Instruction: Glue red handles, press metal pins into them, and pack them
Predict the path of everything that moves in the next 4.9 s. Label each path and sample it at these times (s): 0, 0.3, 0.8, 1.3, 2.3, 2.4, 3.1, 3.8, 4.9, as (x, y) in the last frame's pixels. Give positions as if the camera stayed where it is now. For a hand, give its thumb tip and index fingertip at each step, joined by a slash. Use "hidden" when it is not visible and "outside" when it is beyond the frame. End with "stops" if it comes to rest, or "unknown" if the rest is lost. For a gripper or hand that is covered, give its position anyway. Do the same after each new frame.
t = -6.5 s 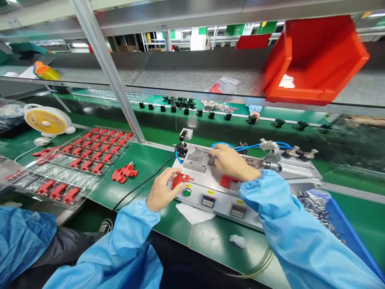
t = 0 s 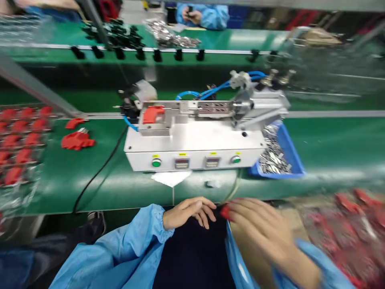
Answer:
red plastic handle: hidden (193, 203) (181, 187) (186, 188) (186, 187) (186, 187) (185, 187) (185, 188) (184, 184)
small white glue bottle: (212, 184) (212, 184) (216, 184) (215, 194) (220, 193) (220, 193) (219, 193) (219, 195) hidden
left hand: (200, 199)/(212, 211) (191, 193)/(199, 200) (179, 186)/(185, 181) (182, 191)/(189, 183) (183, 191)/(190, 183) (184, 192)/(190, 183) (183, 191)/(189, 183) (183, 192)/(190, 185) (180, 186)/(191, 183)

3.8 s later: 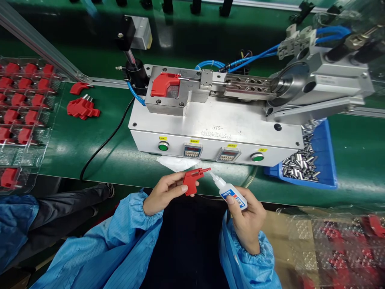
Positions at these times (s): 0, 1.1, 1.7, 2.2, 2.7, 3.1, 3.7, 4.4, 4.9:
red plastic handle: (192, 180) (190, 175) (175, 173) (166, 172) (166, 173) (169, 172) (171, 166) stops
small white glue bottle: (230, 193) hidden hidden (221, 174) stops
small metal pin: hidden hidden hidden hidden (319, 147) outside (193, 71) (198, 73) hidden

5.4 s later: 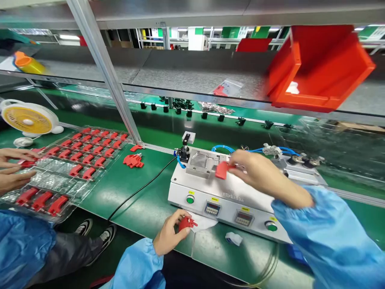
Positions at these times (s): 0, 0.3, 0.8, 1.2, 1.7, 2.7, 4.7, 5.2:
red plastic handle: (223, 169) (241, 193) (241, 194) (241, 194) (241, 194) (243, 192) hidden hidden
red plastic handle: (186, 223) (197, 172) (203, 156) (199, 160) stops
left hand: (188, 225)/(188, 216) (195, 174)/(198, 165) (199, 156)/(199, 155) (199, 162)/(196, 163) (188, 199)/(192, 197) (236, 191)/(242, 187) unknown
right hand: (230, 165)/(230, 168) (248, 191)/(247, 193) (281, 218)/(277, 218) (280, 225)/(275, 225) (275, 224)/(269, 224) unknown

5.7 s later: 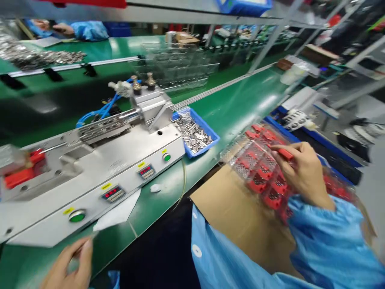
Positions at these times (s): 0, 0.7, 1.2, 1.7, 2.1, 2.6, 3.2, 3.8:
red plastic handle: (285, 153) (133, 217) (113, 214) (119, 210) (119, 211) (118, 211) (117, 212) (116, 214)
left hand: (96, 234)/(97, 232) (124, 217)/(126, 218) (105, 211)/(111, 213) (117, 211)/(114, 215) (118, 211)/(114, 216) (118, 212)/(114, 216) (115, 212)/(115, 215) (111, 214)/(115, 215)
right hand: (269, 152)/(267, 150) (139, 217)/(143, 215) (149, 185)/(151, 179) (146, 194)/(148, 192) stops

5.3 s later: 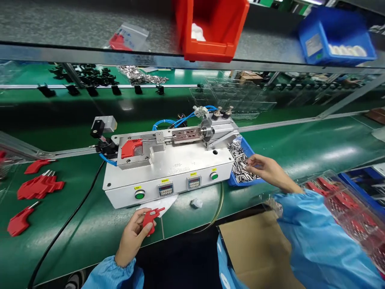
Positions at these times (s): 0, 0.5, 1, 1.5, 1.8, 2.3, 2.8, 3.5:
red plastic handle: (131, 147) (131, 147) (131, 147) (128, 143) (118, 129) (174, 156) stops
red plastic handle: (150, 219) (153, 212) (154, 211) (154, 211) (153, 216) (129, 179) (137, 138) (131, 144)
small metal pin: (247, 165) (203, 147) (152, 129) hidden hidden hidden hidden hidden
left hand: (152, 219)/(149, 210) (154, 214)/(152, 205) (155, 214)/(155, 204) (154, 215)/(154, 205) (155, 215)/(154, 210) (125, 179)/(129, 175) (132, 139)/(132, 141) (137, 194)/(136, 201)
right hand: (241, 164)/(247, 165) (200, 144)/(203, 149) (153, 132)/(151, 132) (140, 135)/(138, 138) (132, 125)/(131, 127) (182, 152)/(179, 150) (215, 181)/(210, 179) (215, 174)/(213, 170)

